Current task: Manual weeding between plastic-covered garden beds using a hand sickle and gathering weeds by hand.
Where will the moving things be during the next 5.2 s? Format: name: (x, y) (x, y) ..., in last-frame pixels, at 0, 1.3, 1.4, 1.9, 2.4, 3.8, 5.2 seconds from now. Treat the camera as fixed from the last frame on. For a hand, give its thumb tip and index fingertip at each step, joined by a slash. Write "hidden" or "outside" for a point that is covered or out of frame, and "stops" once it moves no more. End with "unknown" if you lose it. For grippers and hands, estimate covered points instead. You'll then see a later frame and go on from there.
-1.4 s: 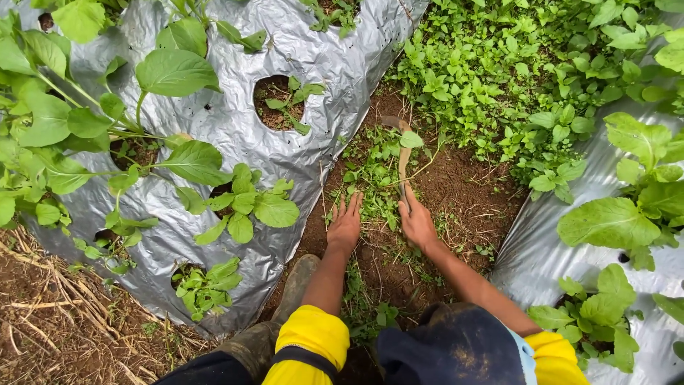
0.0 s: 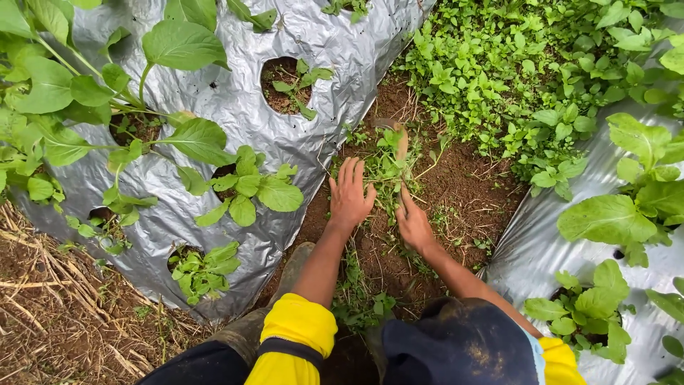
hand sickle with wooden handle: (401, 169) (416, 183) (405, 172) (419, 191) (407, 178) (401, 172) (437, 201)
pile of cut green weeds: (383, 171) (381, 184) (380, 182) (386, 184) (384, 182) (382, 183) (400, 189)
left hand: (368, 187)/(364, 163) (350, 188)/(355, 162) (352, 188)/(356, 160) (355, 183)/(357, 161) (356, 186)/(358, 166) (357, 189)/(358, 166) (383, 225)/(371, 193)
right hand: (395, 208)/(400, 183) (413, 224)/(421, 202) (405, 212)/(411, 191) (423, 232)/(427, 211) (417, 215)/(417, 193) (412, 208)/(410, 186) (456, 253)/(453, 220)

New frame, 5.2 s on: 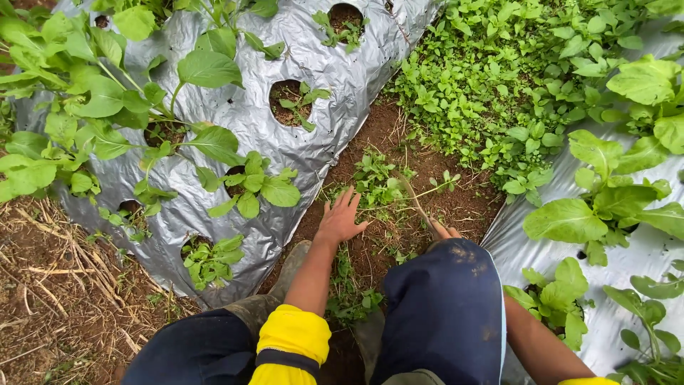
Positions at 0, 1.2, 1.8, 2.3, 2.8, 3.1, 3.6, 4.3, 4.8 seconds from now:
hand sickle with wooden handle: (417, 203) (377, 228) (394, 216) (437, 190) (395, 247) (421, 207) (390, 232) (374, 249) (377, 246)
pile of cut green weeds: (374, 184) (340, 223) (347, 222) (343, 233) (339, 238) (343, 235) (355, 239) (342, 256) (342, 256)
left hand: (368, 222)/(360, 195) (358, 141)/(361, 125) (352, 145)/(356, 130) (353, 148)/(358, 133) (364, 144)/(368, 131) (360, 144)/(363, 129) (351, 187)/(354, 167) (342, 233)/(348, 157) (336, 235)/(353, 150)
right hand: (433, 249)/(430, 220) (391, 253)/(394, 246) (404, 240)/(403, 228) (436, 209)/(447, 210) (400, 262)/(402, 250) (416, 233)/(427, 237) (381, 233)/(379, 229) (386, 302)/(396, 295) (391, 299)/(399, 290)

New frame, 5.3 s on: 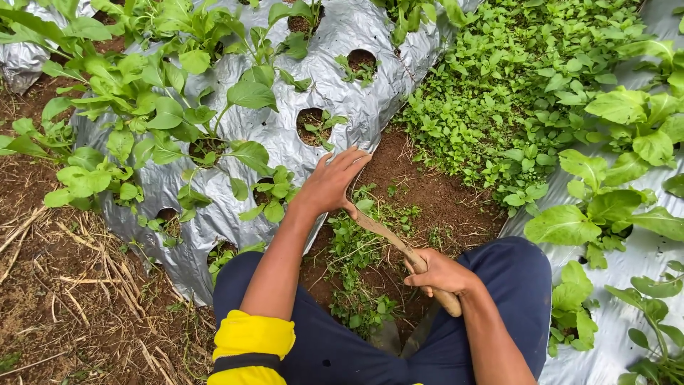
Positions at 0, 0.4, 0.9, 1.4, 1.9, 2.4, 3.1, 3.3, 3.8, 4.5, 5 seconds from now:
hand sickle with wooden handle: (393, 238) (394, 239) (395, 238) (399, 231) (400, 228) (402, 225) (404, 222) (404, 221) (411, 207) (444, 214) (518, 109)
left hand: (356, 224)/(370, 160) (357, 227)/(366, 165) (362, 221)/(368, 164) (368, 209)/(371, 162) (372, 204)/(373, 163) (373, 199)/(375, 164) (375, 195)/(373, 167) (375, 194)/(373, 168) (371, 181)/(372, 168) (373, 188)/(377, 187) (391, 154)/(389, 152)
right hand: (407, 285)/(413, 277) (406, 286)/(414, 278) (407, 284)/(415, 277) (407, 279)/(413, 272) (408, 278)/(415, 271) (408, 275)/(415, 269) (409, 273)/(415, 266) (408, 273)/(414, 265) (410, 262)/(418, 256) (437, 228)/(434, 228) (504, 152)/(513, 144)

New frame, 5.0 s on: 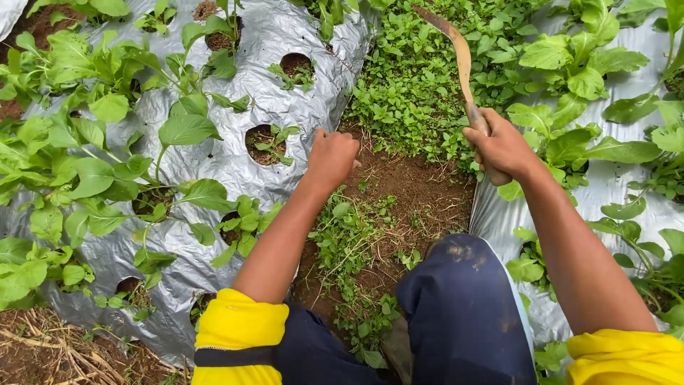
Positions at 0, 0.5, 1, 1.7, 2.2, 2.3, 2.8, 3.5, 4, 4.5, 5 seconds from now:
hand sickle with wooden handle: (466, 86) (419, 147) (407, 216) (398, 242) (397, 241) (401, 235) (398, 230) (390, 246) (385, 241) (392, 236) (386, 234)
pile of cut green weeds: (346, 235) (346, 235) (347, 242) (344, 249) (344, 248) (343, 247) (346, 245) (343, 249) (343, 246) (342, 247) (339, 252)
left hand: (353, 160)/(351, 158) (383, 192)/(385, 187) (376, 223)/(369, 209) (357, 222)/(356, 207) (354, 222)/(353, 204) (354, 222)/(353, 204) (353, 222)/(353, 202) (349, 221)/(349, 202) (349, 221)/(348, 201) stops
right hand: (464, 132)/(469, 121) (444, 189)/(446, 172) (388, 232)/(405, 225) (380, 263)/(394, 253) (377, 263)/(390, 252) (384, 255)/(397, 245) (381, 246)/(395, 238) (372, 268)/(388, 256) (370, 266)/(384, 253) (376, 258)/(389, 247) (369, 254)/(381, 244)

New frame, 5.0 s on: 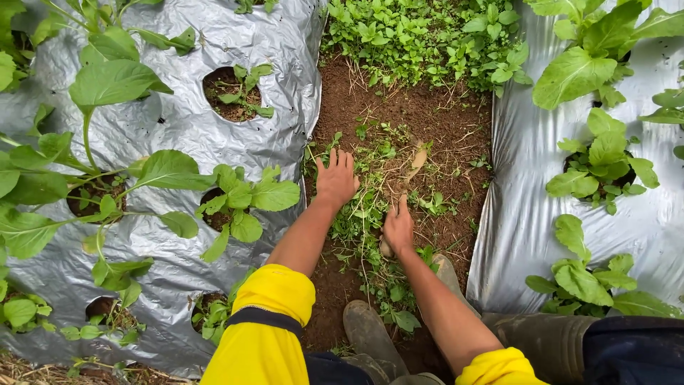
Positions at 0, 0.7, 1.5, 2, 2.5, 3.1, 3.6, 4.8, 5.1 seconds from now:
hand sickle with wooden handle: (408, 180) (403, 178) (399, 179) (409, 163) (407, 148) (399, 157) (391, 166) (384, 187) (424, 162)
left hand: (357, 174)/(348, 152) (356, 176)/(349, 152) (349, 179)/(345, 151) (347, 179)/(343, 150) (345, 176)/(344, 148) (344, 175)/(346, 143) (339, 177)/(344, 141) stops
right hand: (392, 206)/(403, 192) (387, 207)/(397, 192) (391, 214)/(398, 198) (397, 201)/(405, 185) (397, 181)/(406, 164) (389, 197)/(396, 180) (384, 202)/(391, 185) (379, 227)/(386, 207) (408, 197)/(421, 180)

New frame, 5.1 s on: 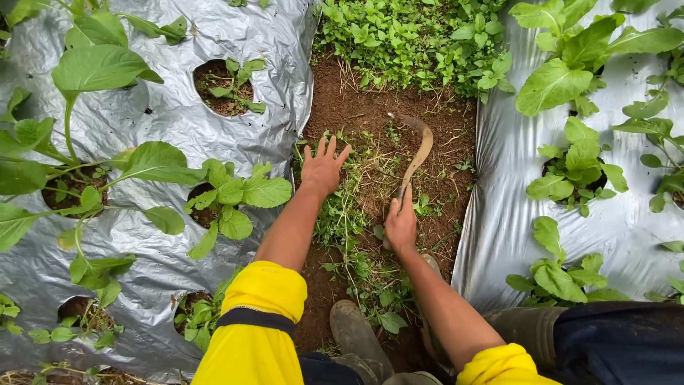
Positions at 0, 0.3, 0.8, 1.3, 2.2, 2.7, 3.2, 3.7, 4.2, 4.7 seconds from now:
hand sickle with wooden handle: (411, 169) (380, 196) (410, 140) (449, 158) (409, 263) (432, 191) (449, 246) (422, 206) (394, 216) (401, 214)
pile of cut green weeds: (341, 212) (340, 210) (343, 212) (344, 215) (343, 219) (362, 182) (374, 189) (369, 189) (367, 179) (367, 184)
left hand: (329, 175)/(347, 147) (330, 175)/(346, 145) (355, 179)/(347, 160) (341, 186)/(337, 162) (334, 186)/(330, 167) (358, 187)/(328, 156) (366, 188)/(340, 153) (359, 192)/(335, 148) (357, 187)/(335, 144) (346, 191)/(340, 160)
right hand: (395, 202)/(408, 186) (364, 234)/(373, 218) (413, 177)/(420, 163) (469, 167)/(463, 166) (426, 257)/(433, 258) (433, 194)/(452, 196) (443, 256)/(452, 266) (415, 218)/(421, 220) (384, 219)/(386, 214) (392, 222)/(398, 229)

